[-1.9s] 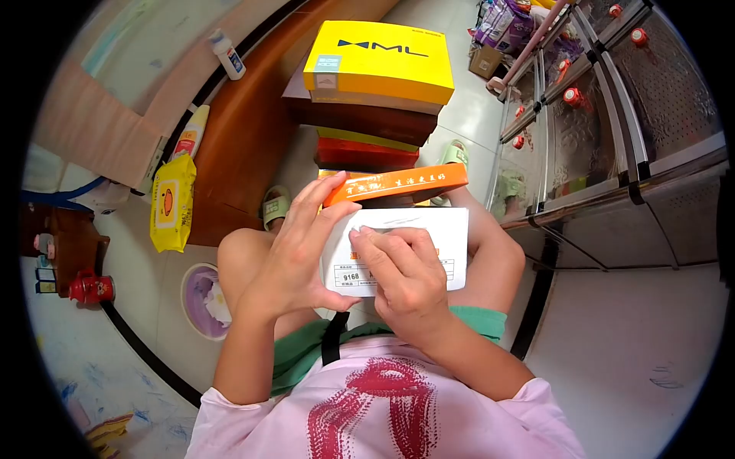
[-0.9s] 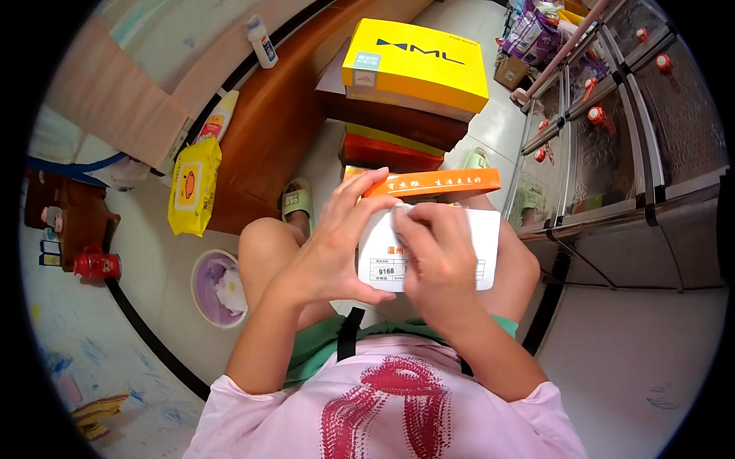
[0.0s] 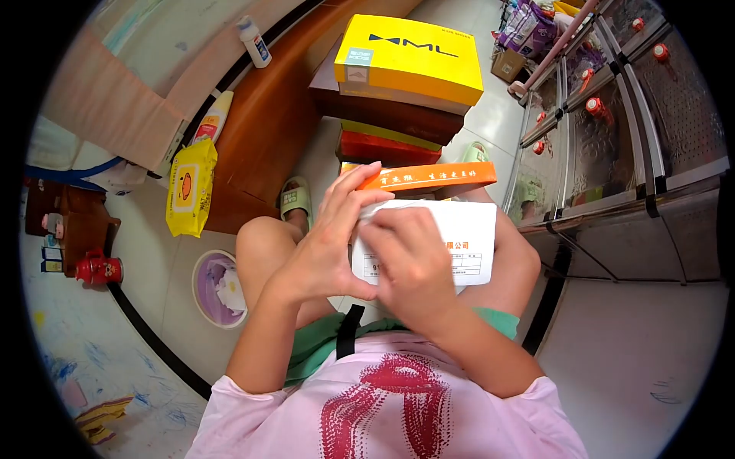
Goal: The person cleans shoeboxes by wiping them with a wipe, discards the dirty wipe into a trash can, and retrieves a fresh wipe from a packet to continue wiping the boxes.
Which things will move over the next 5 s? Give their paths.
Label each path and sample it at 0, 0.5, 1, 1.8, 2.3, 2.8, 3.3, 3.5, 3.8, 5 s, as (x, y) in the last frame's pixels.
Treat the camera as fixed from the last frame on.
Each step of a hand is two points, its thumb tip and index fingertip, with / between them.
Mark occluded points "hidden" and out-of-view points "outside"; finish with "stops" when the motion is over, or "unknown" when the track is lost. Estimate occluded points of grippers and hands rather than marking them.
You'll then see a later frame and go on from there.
white shoebox with navy shoes: (442, 235) (424, 246) (422, 242) (422, 237) (418, 242) (416, 242) (422, 241) (442, 238) (423, 238) (450, 250)
orange shoebox lid: (423, 177) (427, 181) (425, 181) (427, 180) (426, 181) (424, 182) (428, 180) (432, 183) (433, 181) (450, 183)
crumpled white wipe: (365, 217) (438, 237) (419, 235) (415, 248) (420, 232) (417, 222) (428, 222) hidden hidden (489, 264)
left hand: (383, 287)/(386, 199) (387, 295)/(396, 202) (384, 289)/(396, 200) (388, 291)/(397, 203) (387, 290)/(396, 202) (381, 287)/(395, 203) (384, 289)/(396, 202) (387, 290)/(397, 202) (388, 289)/(395, 202) (420, 197)/(427, 169)
right hand: (375, 256)/(368, 225) (449, 251)/(448, 238) (424, 253)/(422, 234) (426, 263)/(415, 245) (425, 248)/(423, 232) (424, 240)/(420, 224) (433, 243)/(429, 225) (386, 262)/(385, 236) (422, 246)/(421, 222) (478, 274)/(492, 263)

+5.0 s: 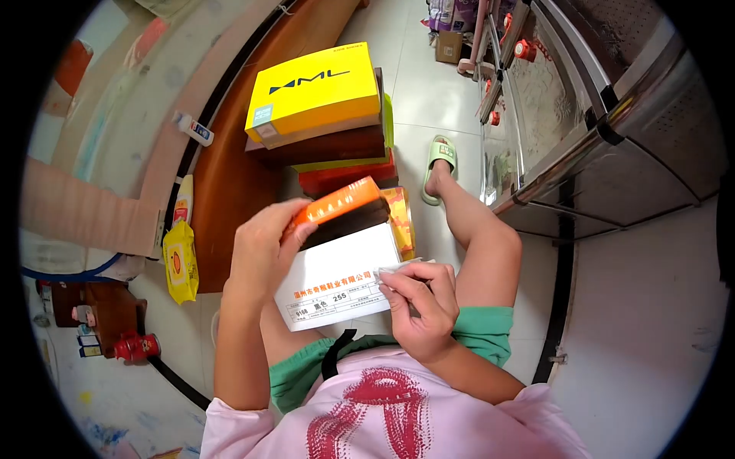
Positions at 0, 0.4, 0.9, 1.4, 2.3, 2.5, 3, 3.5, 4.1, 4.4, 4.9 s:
white shoebox with navy shoes: (339, 271) (334, 286) (335, 283) (332, 276) (332, 248) (331, 249) (334, 234) (338, 250) (346, 234) (349, 228) (349, 228)
orange shoebox lid: (335, 207) (315, 195) (317, 155) (335, 167) (315, 192) (312, 195) (305, 185) (321, 196) (344, 226) (344, 245) (348, 269)
crumpled white wipe: (390, 273) (391, 297) (396, 288) (386, 274) (377, 235) (376, 233) (375, 217) (379, 252) (386, 287) (388, 300) (354, 319)
left hand: (310, 229)/(307, 203) (272, 223)/(287, 215) (242, 201)/(254, 177) (273, 209)/(272, 178) (238, 252)/(240, 228) (235, 255)/(229, 230) (312, 300)/(269, 220) (310, 303)/(288, 228) (342, 312)/(338, 302) (304, 305)/(302, 297) (295, 308)/(301, 315)
right hand: (386, 285)/(386, 273) (387, 309)/(384, 301) (387, 303)/(384, 294) (381, 286)/(379, 279) (379, 245)/(376, 235) (379, 244)/(377, 235) (377, 228)/(376, 219) (377, 265)/(378, 258) (387, 298)/(388, 290) (386, 290)/(381, 270) (353, 309)/(341, 274)

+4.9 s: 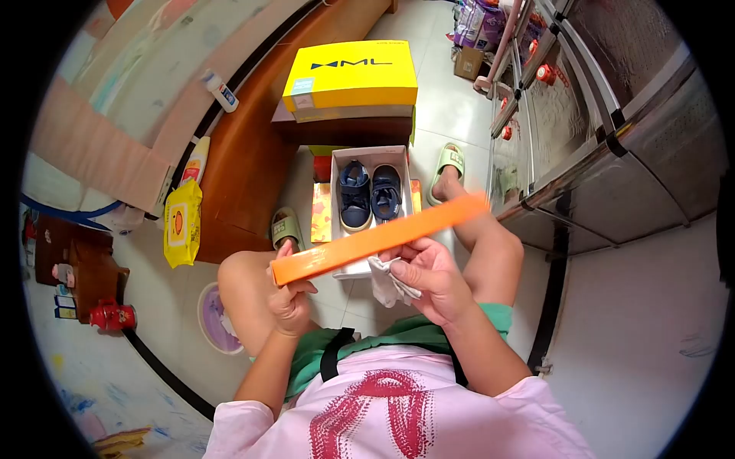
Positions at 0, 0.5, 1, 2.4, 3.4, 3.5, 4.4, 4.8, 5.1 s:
orange shoebox lid: (379, 239) (373, 244) (376, 259) (382, 257) (377, 235) (378, 236) (376, 235) (369, 236) (368, 237)
crumpled white wipe: (390, 282) (377, 286) (384, 297) (469, 240) (418, 221) (451, 210) (412, 221) (431, 214) (407, 218)
left hand: (308, 280)/(314, 287) (295, 273)/(302, 277) (346, 269)/(353, 242) (330, 264)/(345, 245) (333, 247)/(347, 230) stops
right hand: (393, 269)/(381, 237) (373, 272)/(370, 250) (373, 292)/(375, 268) (459, 262)/(462, 250) (419, 236)/(423, 216) (442, 228)/(449, 210) (406, 242)/(409, 220) (426, 233)/(432, 213) (407, 239)/(409, 217)

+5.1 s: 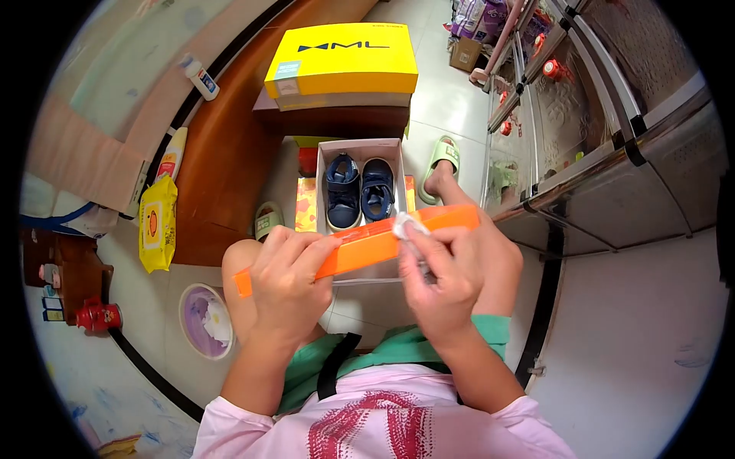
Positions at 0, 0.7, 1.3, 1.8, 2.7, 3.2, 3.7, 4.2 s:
orange shoebox lid: (359, 248) (353, 248) (344, 243) (336, 236) (350, 236) stops
crumpled white wipe: (407, 226) (417, 223) (385, 221) (391, 217) (366, 223) (377, 216) (356, 224) (294, 255)
left hand: (319, 259)/(333, 242) (315, 260)/(329, 241) (290, 274)/(281, 251) (270, 278)/(242, 238) (283, 271)/(270, 261) (288, 270)/(278, 268) (286, 266)/(277, 267) (291, 271)/(281, 273)
right hand: (406, 250)/(410, 226) (411, 246)/(416, 223) (387, 242)/(389, 216) (396, 250)/(389, 213) (386, 248)/(367, 218) (395, 245)/(379, 213) (378, 250)/(361, 221) (320, 287)/(297, 261)

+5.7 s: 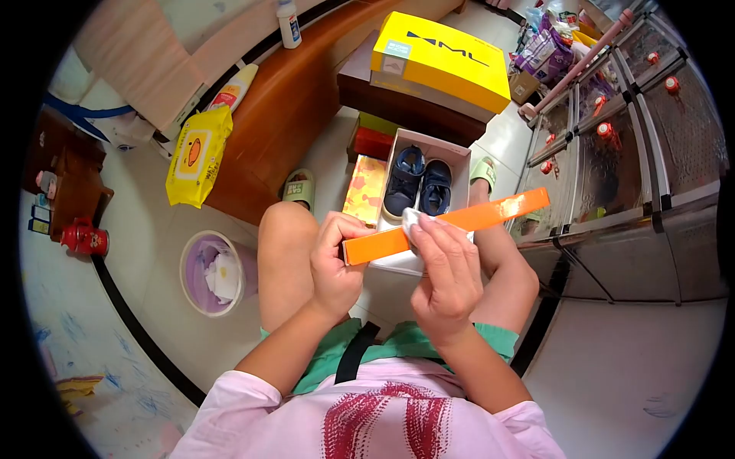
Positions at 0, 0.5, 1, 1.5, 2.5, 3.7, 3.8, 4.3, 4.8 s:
orange shoebox lid: (448, 223) (446, 225) (452, 229) (451, 228) (451, 228) (444, 208) (436, 191) (440, 217) (465, 195)
crumpled white wipe: (412, 223) (395, 240) (352, 271) (342, 269) (383, 233) (459, 270) (461, 277) (455, 282) (493, 279)
left hand: (376, 240)/(366, 241) (378, 242)/(368, 237) (384, 250)/(368, 245) (376, 245)/(369, 238) (380, 248)/(370, 241) (362, 227)/(357, 218) (348, 209)/(346, 197) (371, 248)/(346, 210) (388, 264)/(390, 251)
right hand: (427, 261)/(418, 227) (406, 278)/(397, 252) (385, 298)/(366, 272) (379, 293)/(355, 272) (392, 270)/(386, 247) (464, 282)/(478, 247) (470, 286)/(477, 258) (460, 282)/(466, 266) (500, 284)/(507, 265)

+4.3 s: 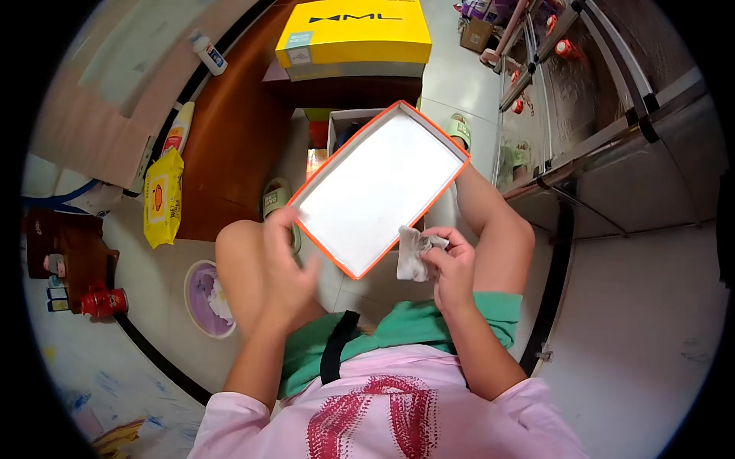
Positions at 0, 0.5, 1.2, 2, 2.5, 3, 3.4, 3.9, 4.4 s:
orange shoebox lid: (379, 189) (383, 159) (376, 193) (407, 195) (400, 198) (391, 196) (380, 200) (371, 197) (362, 194)
crumpled white wipe: (416, 254) (452, 242) (448, 235) (511, 204) (482, 183) (477, 179) (427, 187) (414, 175) (421, 170)
left hand: (312, 240)/(281, 209) (314, 253)/(312, 239) (244, 239)/(248, 238) (372, 215)/(385, 172) (375, 216)/(385, 177) (374, 212)/(379, 178) (332, 221)/(326, 174) (321, 222)/(313, 192) (318, 221)/(311, 190)
right hand: (421, 252)/(424, 234) (461, 246)/(466, 223) (447, 244)/(476, 171) (512, 213)/(537, 169) (475, 195)/(482, 172) (477, 209)/(476, 173) (431, 216)/(424, 183) (415, 216)/(409, 180) (422, 205)/(412, 170)

